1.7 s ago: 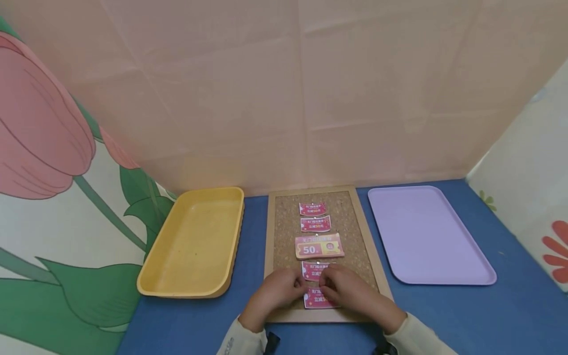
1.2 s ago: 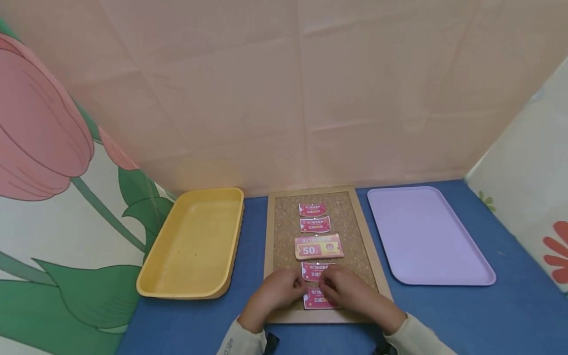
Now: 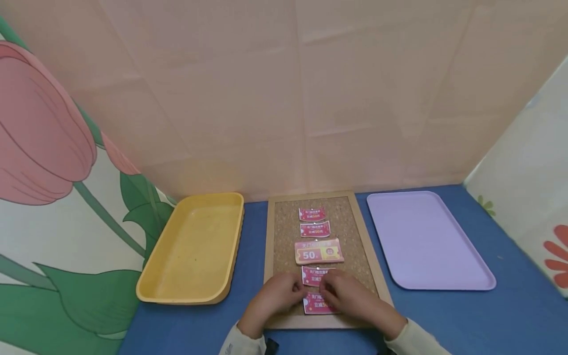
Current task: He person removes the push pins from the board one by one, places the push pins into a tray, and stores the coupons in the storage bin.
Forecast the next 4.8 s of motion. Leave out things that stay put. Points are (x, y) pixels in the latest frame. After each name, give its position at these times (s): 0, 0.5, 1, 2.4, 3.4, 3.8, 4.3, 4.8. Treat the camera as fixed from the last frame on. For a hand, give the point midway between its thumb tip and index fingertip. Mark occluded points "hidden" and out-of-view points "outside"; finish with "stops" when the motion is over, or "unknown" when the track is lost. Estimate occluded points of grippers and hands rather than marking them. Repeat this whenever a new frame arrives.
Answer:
small pink coupon: (321, 304) (321, 305) (321, 304) (302, 283) (229, 240) (213, 237) (204, 234) (205, 237)
small metal push pin: hidden hidden hidden (352, 258) (376, 238) (389, 233) (395, 235) (398, 239)
left hand: (316, 296) (317, 298) (317, 297) (297, 276) (225, 246) (209, 246) (200, 245) (201, 248)
right hand: (332, 293) (332, 294) (332, 294) (362, 260) (389, 240) (401, 233) (408, 234) (411, 238)

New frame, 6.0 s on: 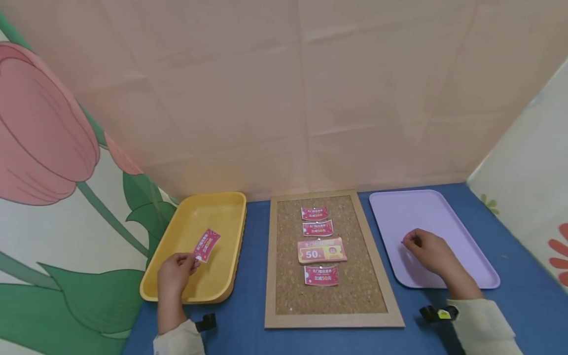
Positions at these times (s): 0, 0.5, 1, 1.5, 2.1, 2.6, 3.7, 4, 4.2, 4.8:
small pink coupon: (206, 246) (216, 260) stops
left hand: (202, 256) (200, 253) (209, 240) (267, 246) (307, 263) (311, 263) (313, 266) (311, 263) (309, 266) (313, 272)
right hand: (416, 243) (419, 244) (417, 239) (395, 235) (354, 247) (341, 255) (331, 269) stops

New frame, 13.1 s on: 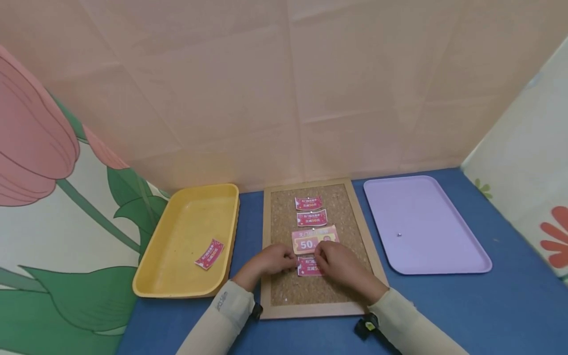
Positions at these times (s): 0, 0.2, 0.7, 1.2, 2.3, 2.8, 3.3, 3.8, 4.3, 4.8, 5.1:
small pink coupon: (313, 266) (314, 267) (314, 266) (314, 266) (301, 242) (261, 227) (213, 224) (201, 230) (202, 237) (202, 241) (203, 242)
small metal push pin: hidden hidden hidden hidden (350, 218) (378, 205) (392, 204) (395, 211) (400, 220) (398, 223) (397, 225)
left hand: (307, 265) (307, 265) (307, 265) (307, 265) (294, 245) (256, 236) (209, 234) (197, 240) (197, 247) (197, 251) (198, 252)
right hand: (326, 258) (326, 258) (325, 260) (326, 261) (364, 219) (392, 206) (407, 204) (411, 212) (418, 220) (417, 224) (415, 225)

